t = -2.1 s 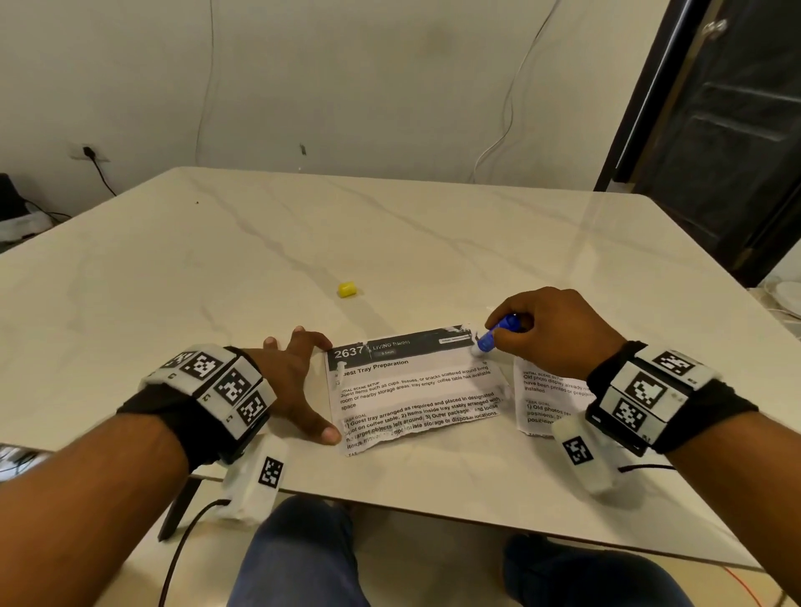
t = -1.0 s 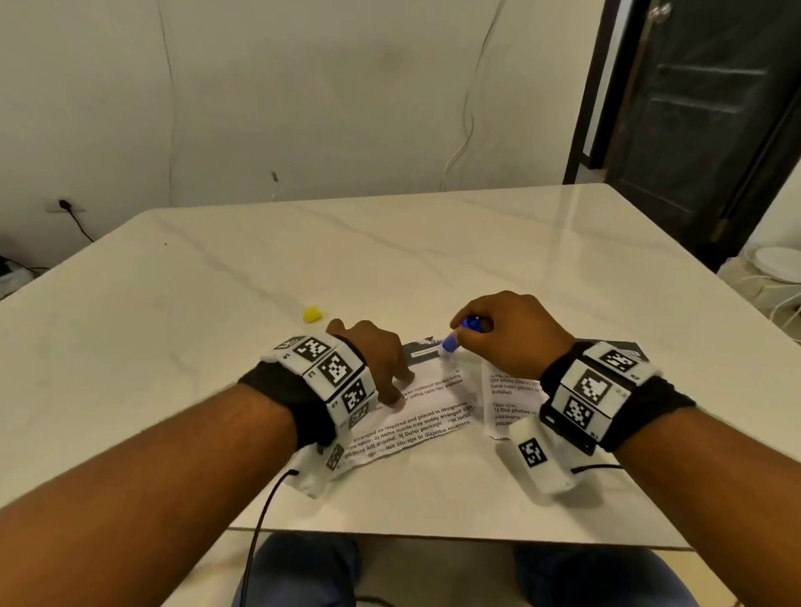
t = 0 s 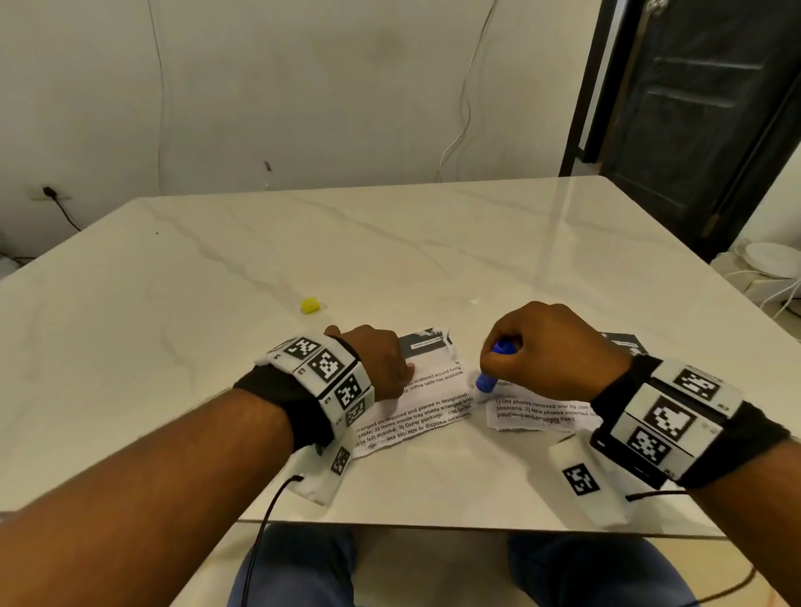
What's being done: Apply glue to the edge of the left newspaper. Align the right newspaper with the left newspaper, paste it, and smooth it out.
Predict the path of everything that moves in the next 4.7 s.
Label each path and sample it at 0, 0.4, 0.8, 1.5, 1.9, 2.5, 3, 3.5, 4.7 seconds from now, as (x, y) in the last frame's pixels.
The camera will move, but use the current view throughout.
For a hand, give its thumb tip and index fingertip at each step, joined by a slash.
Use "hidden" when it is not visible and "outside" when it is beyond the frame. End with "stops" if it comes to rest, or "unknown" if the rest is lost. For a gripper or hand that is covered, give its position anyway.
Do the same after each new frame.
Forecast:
blue glue stick: (494, 367) (465, 332) (440, 340) (309, 300) (281, 328) (308, 326) (275, 328) stops
torn printed sheet headed 2637 Tray Preparation: (404, 395) (404, 395) (404, 395) (404, 395) (404, 395) (404, 395) (404, 395) (391, 433) (360, 500)
torn printed sheet headed Family Photo Wall: (546, 405) (546, 405) (546, 405) (546, 405) (546, 405) (546, 405) (588, 381) (594, 447) (393, 383)
left hand: (406, 374)/(393, 375) (389, 356)/(405, 346) (390, 370)/(389, 342) (315, 289)/(302, 289) (290, 321)/(272, 317) (305, 330)/(287, 314) (347, 361)/(333, 336) (380, 393)/(378, 386) (301, 367)/(301, 368)
right hand: (483, 360)/(484, 366) (491, 338)/(481, 331) (461, 352)/(443, 350) (452, 382)/(440, 367) (457, 407)/(441, 394) (496, 400)/(480, 391) (512, 463)/(514, 387) (578, 521)/(568, 510) (487, 376)/(487, 381)

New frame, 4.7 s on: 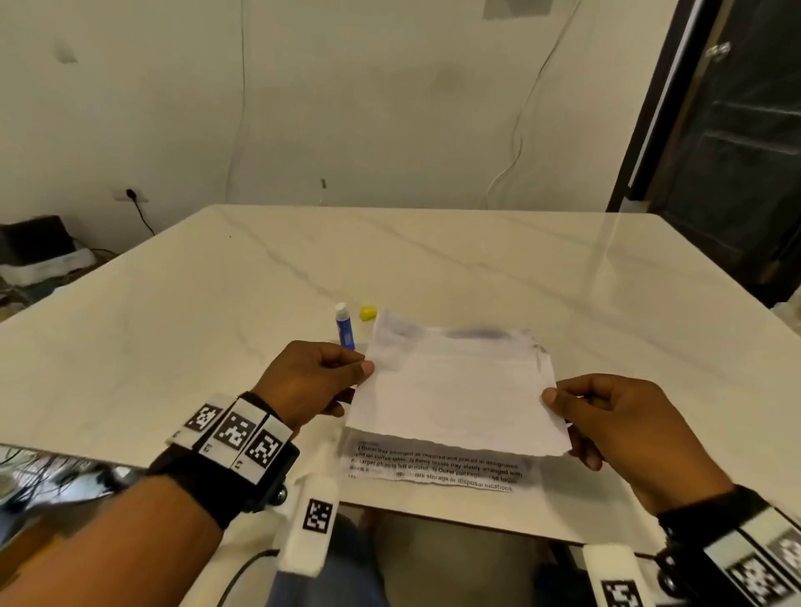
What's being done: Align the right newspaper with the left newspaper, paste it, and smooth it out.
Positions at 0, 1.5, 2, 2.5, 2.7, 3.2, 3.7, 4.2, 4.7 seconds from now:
torn printed sheet headed Family Photo Wall: (456, 387) (442, 423) (441, 424) (443, 423) (443, 425) (448, 426) stops
left hand: (371, 363)/(369, 365) (364, 395)/(352, 411) (366, 397)/(354, 412) (367, 399)/(356, 413) (367, 399)/(356, 412) (365, 400)/(354, 413) (376, 422)/(361, 415) (375, 419)/(376, 400) (377, 439)/(377, 380)
right hand: (547, 389)/(546, 394) (523, 416)/(531, 438) (526, 417)/(534, 438) (529, 414)/(536, 429) (529, 422)/(535, 435) (533, 421)/(539, 432) (531, 422)/(538, 432) (528, 428)/(541, 440) (536, 425)/(540, 424)

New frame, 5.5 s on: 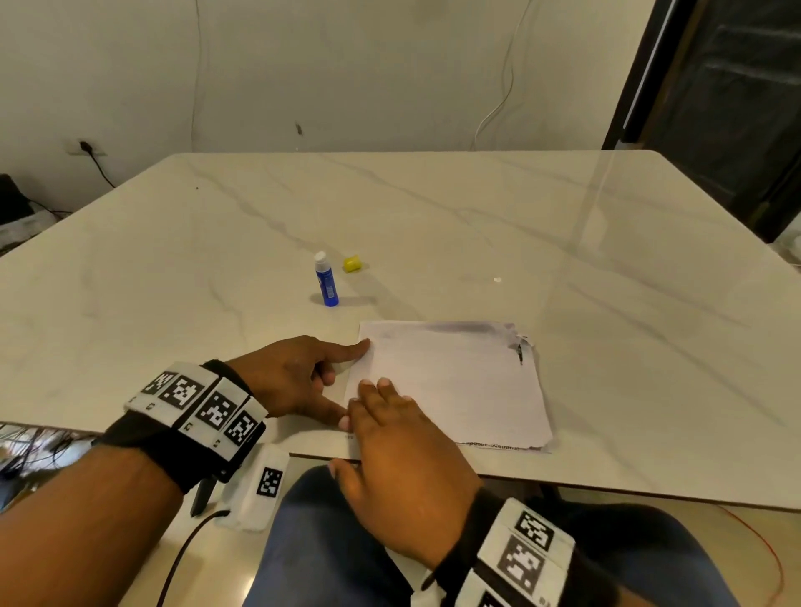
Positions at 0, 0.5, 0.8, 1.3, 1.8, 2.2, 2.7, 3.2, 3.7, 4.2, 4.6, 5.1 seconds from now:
left hand: (357, 423)/(367, 340) (364, 423)/(365, 339) (362, 421)/(365, 338) (490, 496)/(497, 407) (426, 467)/(424, 403) (369, 407)/(370, 355) (365, 419)/(369, 319) (364, 419)/(370, 317) (365, 418)/(368, 316) (363, 420)/(368, 318) (395, 414)/(417, 300) (483, 425)/(504, 340)
right hand: (330, 446)/(346, 378) (454, 507)/(475, 469) (517, 488)/(520, 464) (540, 498)/(512, 448) (542, 502)/(510, 451) (518, 475)/(486, 436) (399, 410)/(393, 350) (373, 424)/(379, 334) (463, 433)/(474, 325) (540, 328)/(536, 293) (536, 402)/(512, 361) (540, 411)/(525, 339)

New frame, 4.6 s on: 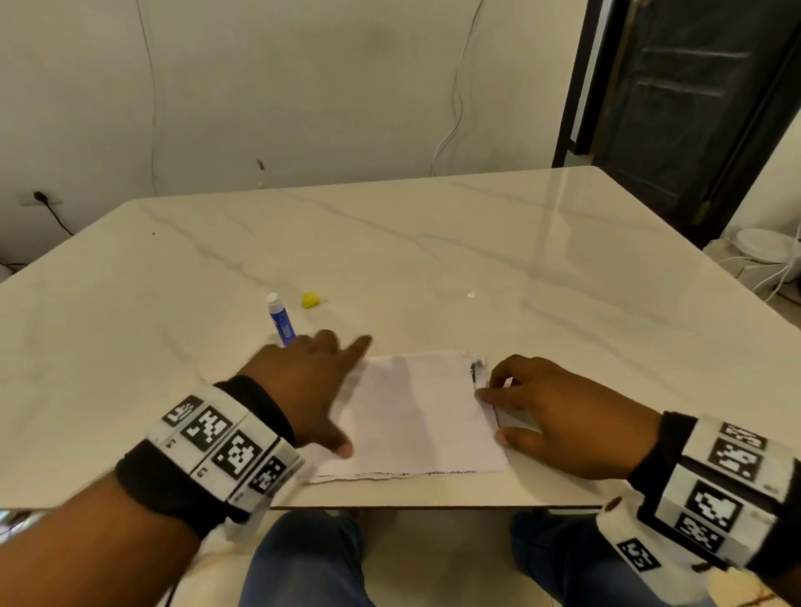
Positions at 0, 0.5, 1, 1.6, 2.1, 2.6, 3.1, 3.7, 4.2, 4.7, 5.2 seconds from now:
torn printed sheet headed Family Photo Wall: (408, 415) (408, 415) (408, 415) (408, 415) (408, 415) (417, 426) (412, 433) (410, 436) (410, 436) (407, 451) (428, 362)
left hand: (353, 453)/(369, 333) (443, 453)/(459, 364) (443, 456)/(450, 355) (446, 455)/(444, 355) (404, 528)/(407, 429) (382, 476)/(384, 389) (379, 517)/(380, 376) (376, 511)/(365, 371) (380, 508)/(366, 372) (346, 580)/(386, 439) (323, 347)/(340, 335)
right hand: (490, 425)/(466, 385) (495, 433)/(479, 361) (491, 437)/(463, 352) (493, 436)/(479, 351) (493, 436)/(479, 351) (349, 534)/(380, 400) (374, 466)/(366, 374) (459, 485)/(446, 360) (458, 572)/(445, 398) (485, 581)/(455, 465) (521, 354)/(508, 343)

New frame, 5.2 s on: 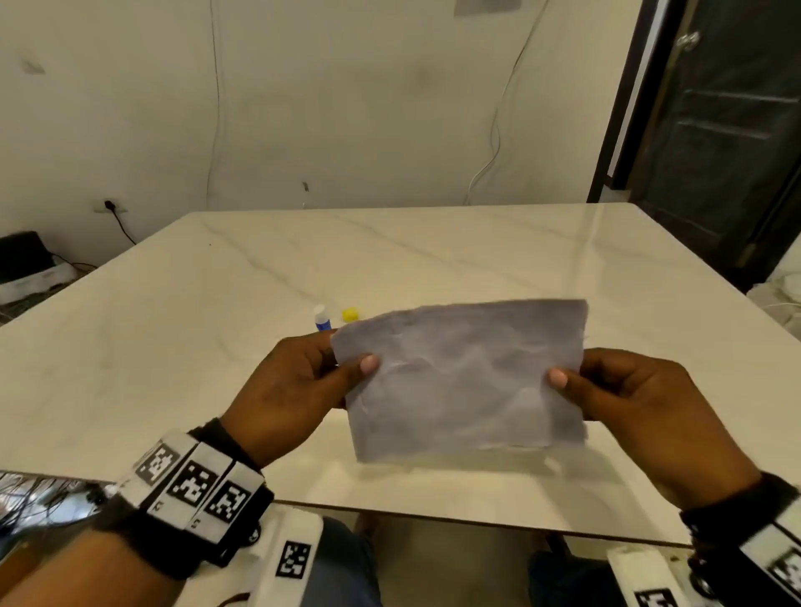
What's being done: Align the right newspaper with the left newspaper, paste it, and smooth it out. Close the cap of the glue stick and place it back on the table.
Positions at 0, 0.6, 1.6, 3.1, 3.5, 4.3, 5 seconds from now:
blue glue stick: (322, 320) (322, 320) (332, 332) (450, 283) stops
torn printed sheet headed 2637 Tray Preparation: (466, 379) (484, 421) (476, 418) stops
torn printed sheet headed Family Photo Wall: (466, 379) (494, 430) hidden hidden hidden hidden hidden
left hand: (372, 356)/(387, 347) (396, 397)/(383, 387) (346, 327)/(339, 324) (453, 284)/(462, 278) stops
right hand: (555, 379)/(542, 367) (545, 389)/(558, 381) (457, 303)/(450, 303) (476, 291)/(463, 299) (481, 285)/(464, 302) (483, 282)/(463, 303) (478, 295)/(471, 292)

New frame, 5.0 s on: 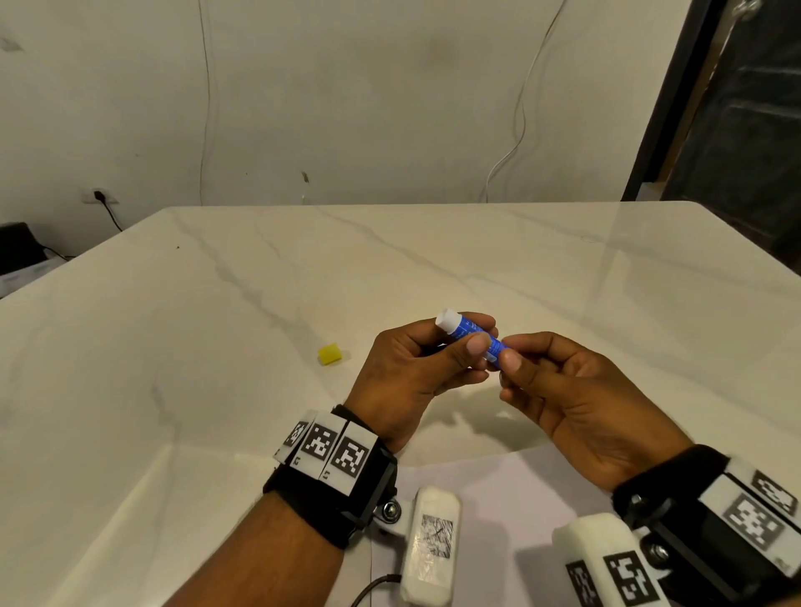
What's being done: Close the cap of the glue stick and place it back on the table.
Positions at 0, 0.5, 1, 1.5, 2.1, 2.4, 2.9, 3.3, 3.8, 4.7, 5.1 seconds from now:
blue glue stick: (472, 338) (474, 339) (476, 337) (473, 337) (471, 338) (472, 338) (476, 342) (472, 336) (467, 355) (481, 336) (472, 356)
yellow glue cap: (329, 354) (329, 354) (329, 354) (329, 354) (329, 354) (329, 354) (329, 354) (329, 354) (329, 354) (425, 330) (435, 335)
left hand: (478, 342)/(488, 328) (478, 339)/(489, 326) (476, 338)/(486, 324) (477, 339)/(488, 326) (475, 337)/(485, 323) (477, 340)/(487, 326) (477, 341)/(488, 327) (475, 328)/(475, 303) (334, 326)/(322, 308) (416, 328)/(417, 318) (426, 326)/(432, 315)
right hand: (512, 358)/(498, 345) (516, 366)/(511, 345) (516, 370)/(503, 342) (517, 361)/(499, 341) (517, 353)/(497, 341) (516, 361)/(497, 347) (520, 348)/(493, 358) (511, 349)/(474, 363) (497, 370)/(464, 385) (507, 349)/(478, 355) (498, 362)/(472, 376)

